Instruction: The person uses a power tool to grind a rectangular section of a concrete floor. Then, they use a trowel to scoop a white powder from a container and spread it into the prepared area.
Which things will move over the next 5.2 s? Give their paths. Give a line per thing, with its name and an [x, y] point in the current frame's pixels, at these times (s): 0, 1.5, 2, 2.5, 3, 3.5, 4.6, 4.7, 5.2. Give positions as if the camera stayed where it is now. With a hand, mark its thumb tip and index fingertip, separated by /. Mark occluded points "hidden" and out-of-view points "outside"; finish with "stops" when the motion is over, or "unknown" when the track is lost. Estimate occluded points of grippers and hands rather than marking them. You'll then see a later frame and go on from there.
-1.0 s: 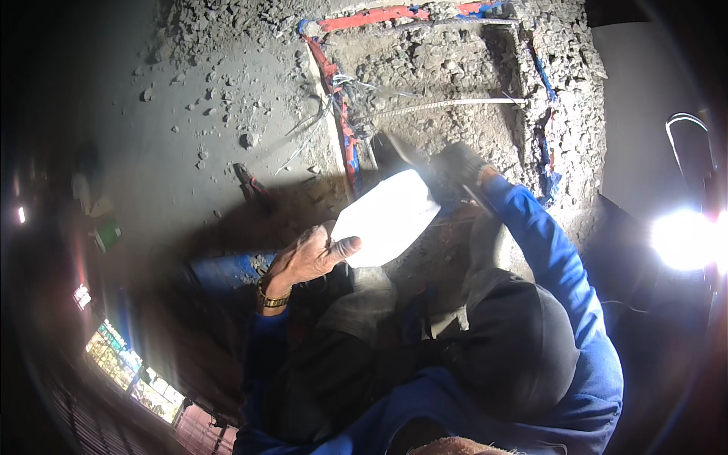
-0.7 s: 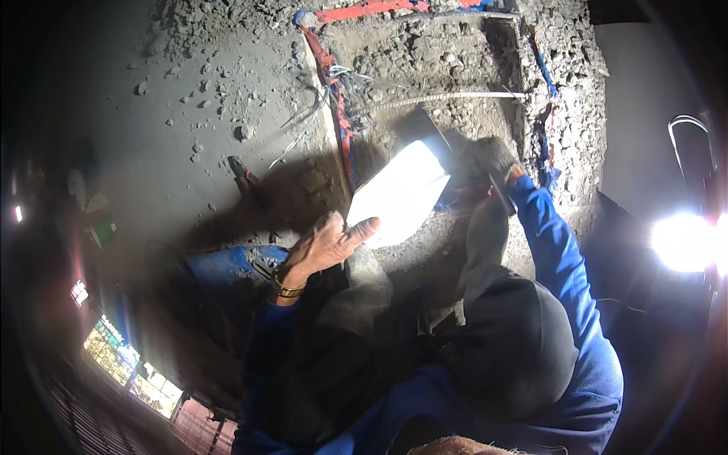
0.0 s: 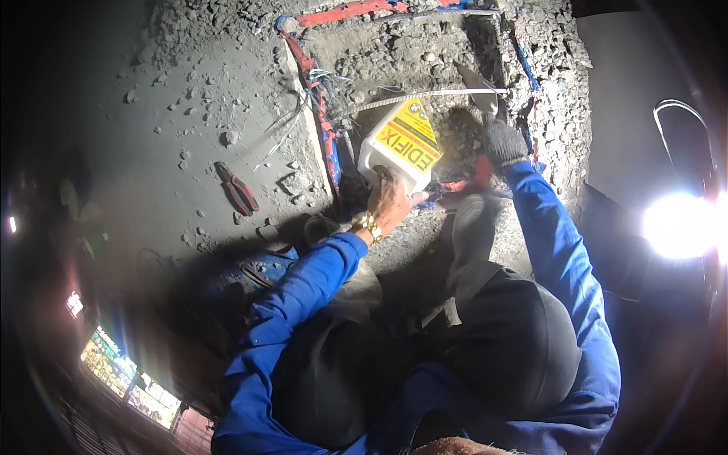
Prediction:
white cut plastic jug scoop with yellow label: [400, 146] [398, 132] [398, 133] [397, 141] [401, 137] [398, 142] [401, 141] [401, 149] [344, 172]
metal trowel: [482, 96] [469, 95] [493, 113] [482, 80] [449, 133] [493, 106] [453, 140] [478, 138] [490, 159]
left hand: [425, 195]/[390, 170] [413, 186]/[386, 156] [383, 183]/[375, 171] [381, 170]/[373, 180] [384, 156]/[380, 164] [397, 153]/[386, 163] [383, 167]/[375, 174] [370, 183]/[364, 179] [290, 226]/[298, 221]
right hand: [487, 130]/[491, 124] [471, 130]/[472, 127] [483, 154]/[488, 142] [481, 114]/[482, 111] [475, 167]/[472, 159] [484, 146]/[489, 135] [471, 184]/[475, 173] [483, 188]/[487, 179] [489, 192]/[497, 195]

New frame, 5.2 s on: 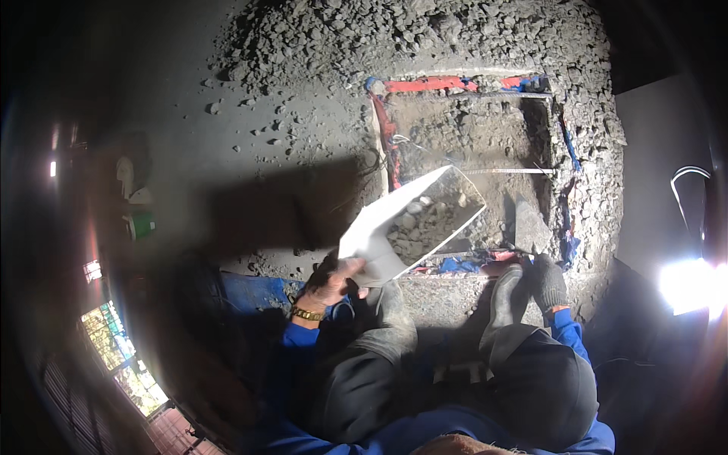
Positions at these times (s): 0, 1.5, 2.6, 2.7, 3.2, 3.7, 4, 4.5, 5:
white cut plastic jug scoop with yellow label: [409, 225] [288, 154] [340, 198] [346, 194] [357, 231] [400, 275] [429, 264] [447, 213] [452, 211]
metal trowel: [530, 230] [466, 212] [500, 221] [488, 223] [461, 213] [457, 218] [494, 199] [539, 195] [516, 187]
left hand: [355, 262]/[362, 260] [261, 178]/[269, 183] [292, 221]/[295, 220] [298, 218]/[299, 217] [295, 252]/[296, 248] [353, 278]/[342, 280] [384, 276]/[370, 276] [454, 242]/[430, 242] [471, 242]/[448, 237]
right hand: [526, 260]/[533, 263] [496, 224]/[493, 220] [529, 213]/[526, 212] [509, 222]/[510, 219] [493, 226]/[488, 223] [490, 224]/[492, 224] [506, 209]/[510, 218] [533, 234]/[536, 232] [505, 215]/[511, 212]

